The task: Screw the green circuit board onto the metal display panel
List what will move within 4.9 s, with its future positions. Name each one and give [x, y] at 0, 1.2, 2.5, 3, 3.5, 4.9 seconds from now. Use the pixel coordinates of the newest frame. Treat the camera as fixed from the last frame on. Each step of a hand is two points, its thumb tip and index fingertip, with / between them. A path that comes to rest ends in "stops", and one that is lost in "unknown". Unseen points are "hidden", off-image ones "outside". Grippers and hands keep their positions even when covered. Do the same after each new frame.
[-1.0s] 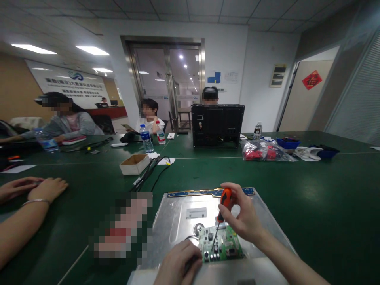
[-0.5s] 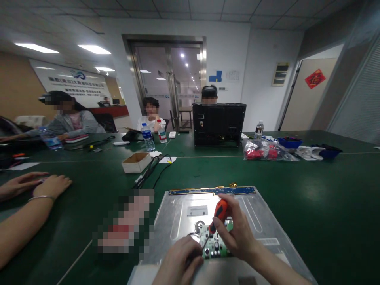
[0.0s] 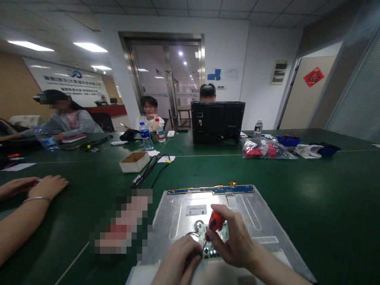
orange and black screwdriver: [213, 227] [207, 228] [205, 231] [205, 229] stops
right hand: [213, 230]/[211, 209] [206, 232]/[204, 211] [202, 237]/[201, 213] [206, 241]/[203, 210] [203, 237]/[201, 212] [206, 237]/[202, 212]

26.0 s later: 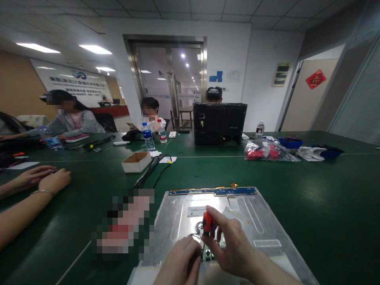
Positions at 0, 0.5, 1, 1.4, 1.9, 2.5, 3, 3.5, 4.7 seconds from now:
right hand: [207, 236]/[204, 211] [207, 236]/[204, 212] [208, 236]/[206, 209] [206, 235]/[204, 207] [204, 238]/[201, 213] [210, 238]/[206, 209] [208, 235]/[208, 204] [204, 237]/[203, 209] [208, 241]/[205, 209]

